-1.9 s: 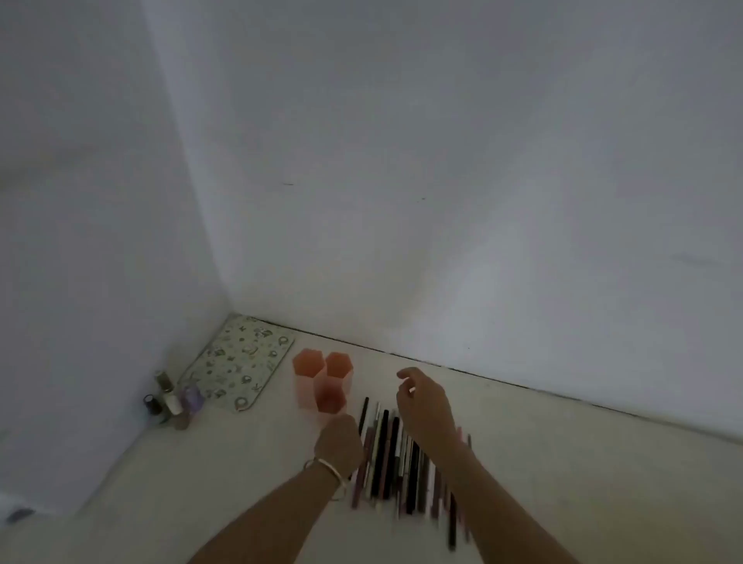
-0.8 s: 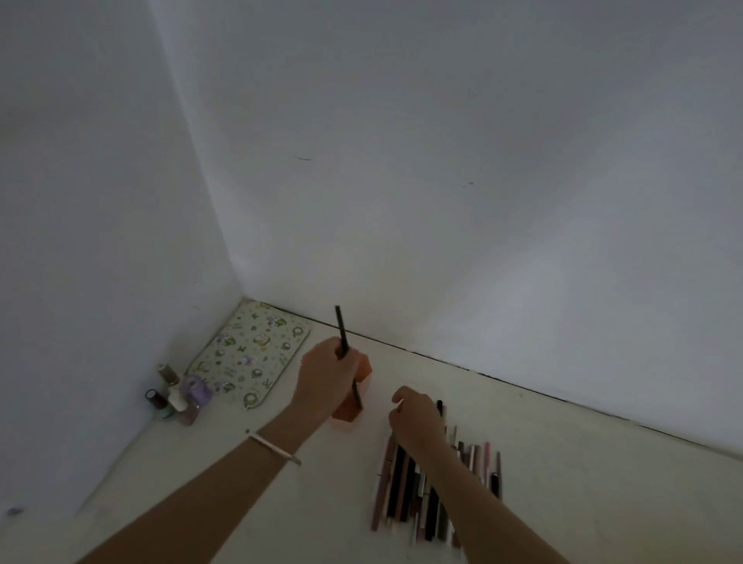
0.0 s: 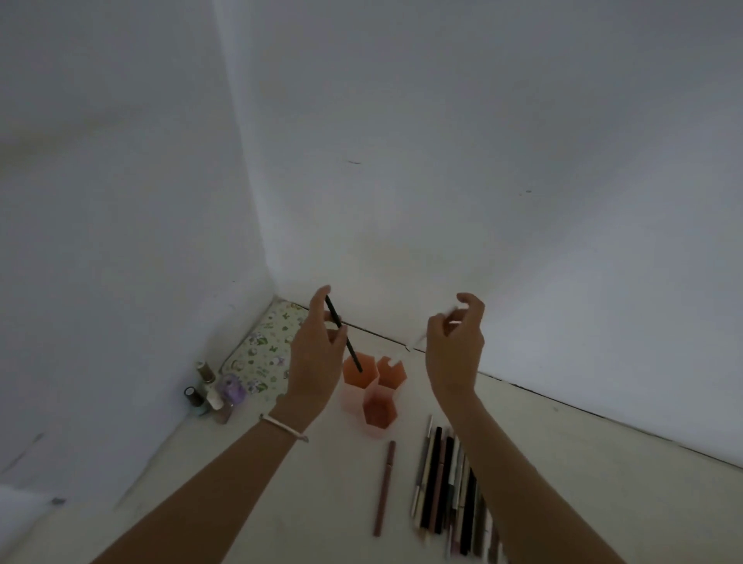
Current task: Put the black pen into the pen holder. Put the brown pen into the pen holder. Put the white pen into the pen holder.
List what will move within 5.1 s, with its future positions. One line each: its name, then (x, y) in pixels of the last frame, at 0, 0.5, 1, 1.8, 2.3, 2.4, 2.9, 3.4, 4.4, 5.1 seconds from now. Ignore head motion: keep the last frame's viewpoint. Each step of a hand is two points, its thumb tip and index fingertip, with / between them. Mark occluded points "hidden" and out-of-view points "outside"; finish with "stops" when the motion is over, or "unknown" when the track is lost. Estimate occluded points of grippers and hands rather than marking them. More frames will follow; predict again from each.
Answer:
thin black pen: (344, 334) (361, 364) stops
pale pinkish-white pen: (420, 338) (368, 364) (349, 375) (349, 375) hidden hidden hidden hidden hidden hidden
brown pen: (384, 488) (384, 488) (384, 488) (417, 370) (363, 327) (345, 320) (346, 372) (346, 372) hidden hidden
light brown pen: hidden hidden hidden hidden hidden (441, 406) (385, 352) hidden hidden hidden
white pen with gray grip: (423, 463) (423, 463) (423, 463) (423, 463) (423, 463) (423, 463) (423, 463) (423, 463) (383, 390) (347, 341)
beige pen: (425, 477) (425, 477) (425, 477) (425, 477) (425, 477) (425, 477) (425, 477) (425, 477) (406, 511) (438, 366)
left hand: (344, 325)/(325, 285) (287, 351)/(287, 330) (382, 450)/(361, 447) (420, 361)/(420, 358) (362, 322)/(344, 285) (347, 316)/(326, 281) (314, 351)/(318, 332) (378, 439)/(380, 442) (386, 380)/(352, 326) (351, 347)/(345, 307)
right hand: (441, 317)/(453, 300) (383, 340)/(384, 330) (462, 364)/(457, 342) (453, 457)/(446, 446) (451, 416)/(454, 398) (457, 378)/(471, 352) (388, 343)/(393, 331) (442, 370)/(437, 351) (413, 446)/(413, 434) (447, 350)/(464, 324)

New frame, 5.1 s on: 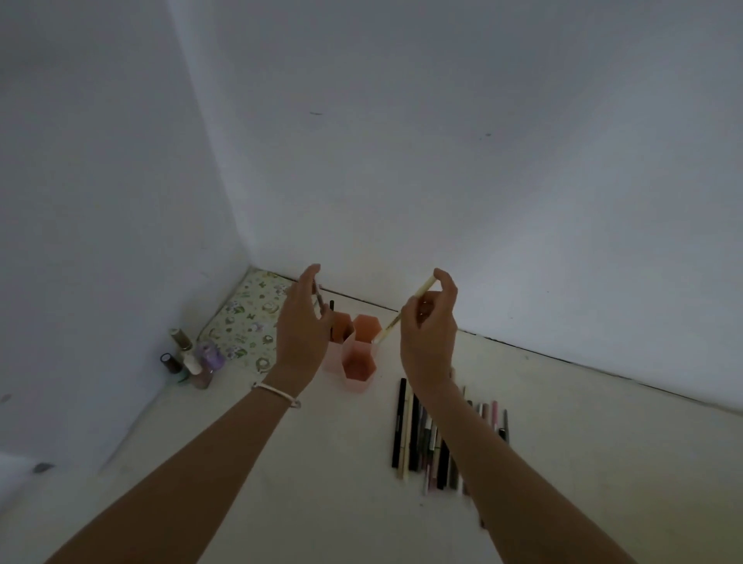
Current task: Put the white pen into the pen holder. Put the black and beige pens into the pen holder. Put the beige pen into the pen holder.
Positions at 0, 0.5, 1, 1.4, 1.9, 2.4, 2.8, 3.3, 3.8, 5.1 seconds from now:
white pen with gray grip: (318, 297) (325, 314) hidden hidden hidden hidden hidden hidden hidden hidden
beige pen: (404, 309) (334, 327) (334, 327) (334, 327) (334, 327) hidden hidden hidden hidden hidden
black pen: (398, 422) (398, 422) (398, 422) (427, 432) (400, 352) (324, 306) (313, 301) (332, 319) (332, 319) hidden
beige pen: (404, 433) (404, 433) (404, 433) (404, 433) (404, 433) (391, 362) (380, 300) (353, 322) (339, 328) hidden
cream beige pen: hidden hidden (408, 443) (408, 443) (408, 443) (408, 443) (408, 443) (408, 443) (408, 443) (335, 307)
left hand: (324, 304)/(316, 265) (274, 349)/(279, 337) (403, 409)/(389, 414) (403, 419)/(393, 424) (387, 344)/(382, 324) (323, 305)/(285, 259) (320, 303)/(291, 265) (285, 326)/(290, 309) (407, 404)/(401, 399) (328, 292)/(312, 266)
right hand: (416, 300)/(431, 273) (351, 318)/(347, 302) (481, 337)/(474, 312) (503, 379)/(495, 355) (410, 379)/(407, 372) (416, 349)/(415, 340) (424, 262)/(424, 250) (368, 300)/(365, 293) (472, 333)/(462, 312) (443, 372)/(446, 385)

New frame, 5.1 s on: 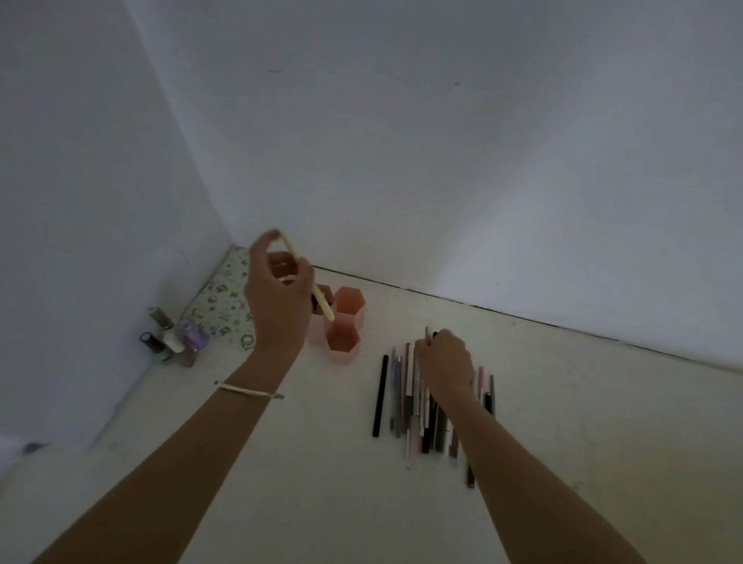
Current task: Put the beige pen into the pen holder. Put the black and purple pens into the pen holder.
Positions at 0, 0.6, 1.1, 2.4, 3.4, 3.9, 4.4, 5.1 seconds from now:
cream beige pen: (305, 274) (313, 305) hidden hidden hidden hidden hidden hidden
slim beige pen: (427, 337) (362, 257) (307, 292) hidden hidden hidden hidden hidden
black pen: (381, 395) (381, 395) (381, 395) (309, 287) (303, 297) (300, 300) (300, 300) hidden
light purple pen: (392, 390) (392, 390) (392, 390) hidden (323, 283) hidden hidden hidden
gray pen: (398, 398) (398, 398) (398, 398) (398, 398) (398, 398) (398, 398) (402, 426) (329, 335)
left hand: (301, 261)/(282, 235) (281, 280)/(275, 262) (285, 299)/(287, 283) (311, 282)/(280, 239) (249, 306)/(253, 286) (387, 364)/(385, 362) (407, 385)/(398, 390) (326, 308)/(294, 275)
right hand: (427, 340)/(430, 352) (388, 248)/(400, 230) (367, 281)/(364, 255) (397, 338)/(396, 332) (339, 271)/(331, 266) (454, 293)/(441, 269) (480, 337)/(465, 329) (407, 357)/(406, 354)

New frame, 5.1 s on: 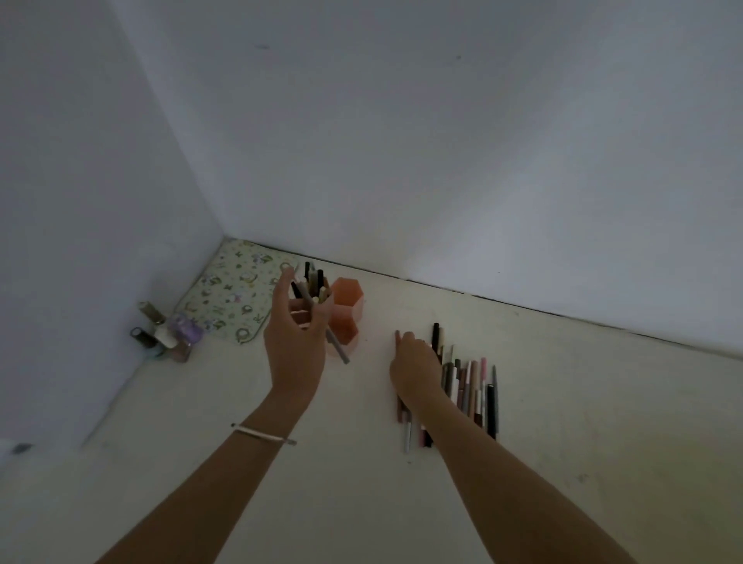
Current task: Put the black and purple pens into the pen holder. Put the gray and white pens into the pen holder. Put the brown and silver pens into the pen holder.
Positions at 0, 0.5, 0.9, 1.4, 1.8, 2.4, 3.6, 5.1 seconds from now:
gray pen: (324, 328) (257, 263) hidden hidden hidden hidden hidden hidden
white pen with gray cap: hidden (419, 244) (369, 240) hidden hidden hidden hidden hidden
thin reddish-brown pen: (398, 378) (398, 378) (398, 378) (398, 378) (398, 378) (393, 299) (250, 247) hidden
thick silver pen: (413, 374) (413, 374) (413, 374) (413, 374) (413, 374) (413, 374) (392, 238) (306, 299)
thin silver pen: (407, 433) (407, 433) (407, 433) (407, 433) (407, 433) (407, 433) (407, 433) (371, 360)
left hand: (322, 299)/(287, 266) (256, 258)/(218, 229) (286, 286)/(288, 275) (277, 331)/(287, 319) (390, 367)/(386, 361) (398, 327)/(398, 319) (282, 263)/(218, 221) (365, 369)/(358, 370)
right hand: (406, 349)/(405, 345) (430, 230)/(454, 207) (379, 231)/(403, 207) (329, 281)/(327, 268) (452, 289)/(441, 271) (436, 332)/(430, 335) (406, 222)/(422, 198) (457, 319)/(442, 299)

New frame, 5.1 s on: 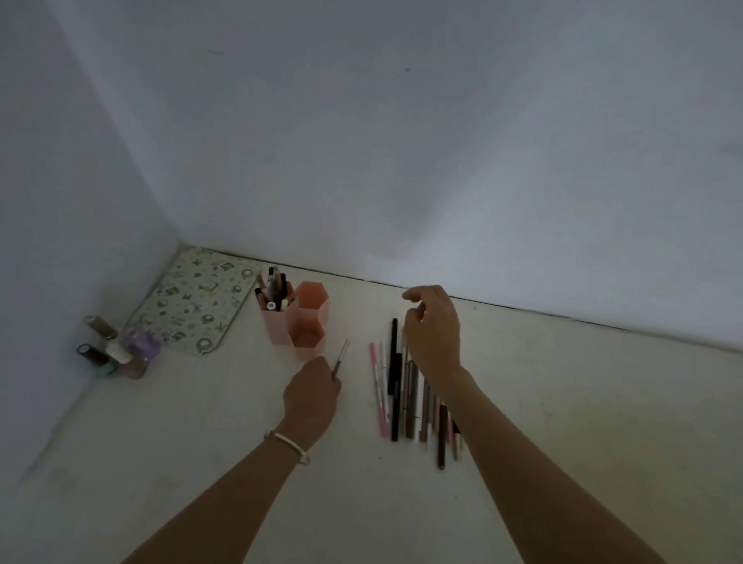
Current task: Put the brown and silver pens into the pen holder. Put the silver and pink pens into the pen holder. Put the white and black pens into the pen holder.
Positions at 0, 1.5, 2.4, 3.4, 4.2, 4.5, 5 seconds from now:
thin silver pen: (339, 362) (247, 289) hidden hidden hidden hidden hidden
pink and silver pen: (378, 390) (360, 260) (284, 282) (284, 282) hidden hidden hidden
slim white pen: (384, 381) (384, 381) (384, 381) (347, 291) hidden hidden hidden
thick black pen: (392, 357) (392, 357) (392, 357) (391, 352) (345, 242) (287, 259) hidden
left hand: (334, 372)/(326, 373) (246, 295)/(232, 267) (372, 352)/(366, 358) (352, 307)/(334, 269) (255, 289)/(245, 268) (205, 287)/(188, 253) (290, 290)/(295, 271)
right hand: (420, 316)/(405, 299) (373, 254)/(396, 229) (432, 265)/(419, 243) (388, 323)/(398, 335) (372, 224)/(385, 203) (306, 251)/(309, 232) (369, 264)/(353, 231)

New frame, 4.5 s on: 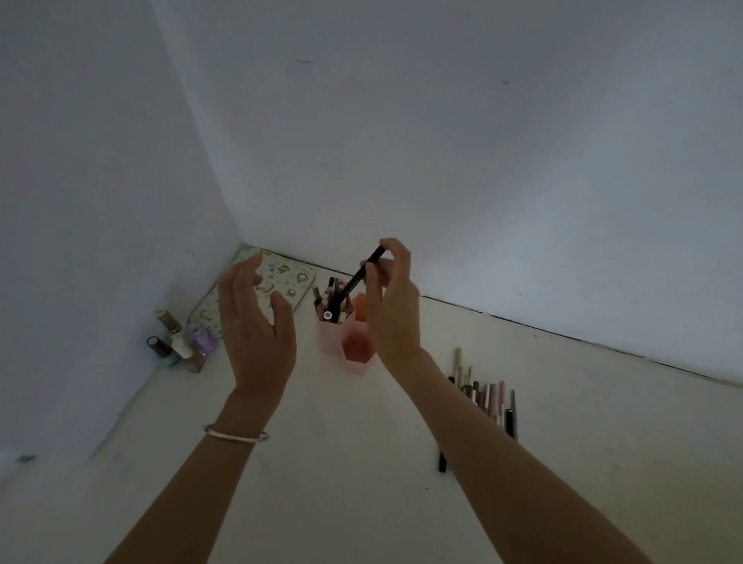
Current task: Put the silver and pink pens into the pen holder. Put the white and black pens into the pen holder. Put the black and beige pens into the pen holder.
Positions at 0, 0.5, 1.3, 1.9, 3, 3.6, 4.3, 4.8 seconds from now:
black pen: (442, 461) (442, 461) (447, 421) (422, 319) hidden (383, 295) stops
thick beige pen: (457, 365) (457, 365) (457, 365) hidden (449, 301) (392, 287) stops
thin beige-gold pen: (457, 431) (457, 431) (457, 431) (457, 431) (457, 431) hidden hidden (465, 333)
left hand: (271, 295)/(259, 261) (354, 306)/(360, 287) (447, 396)/(434, 394) (421, 301)/(412, 292) (368, 279)/(358, 263) (379, 289)/(384, 266) (447, 386)/(446, 381) (459, 319)/(455, 310)
right hand: (372, 266)/(378, 247) (433, 284)/(420, 248) (528, 340)/(509, 322) (462, 357)/(466, 352) (484, 277)/(495, 263) (425, 283)/(423, 251) (533, 342)/(521, 319) (460, 396)/(472, 401)

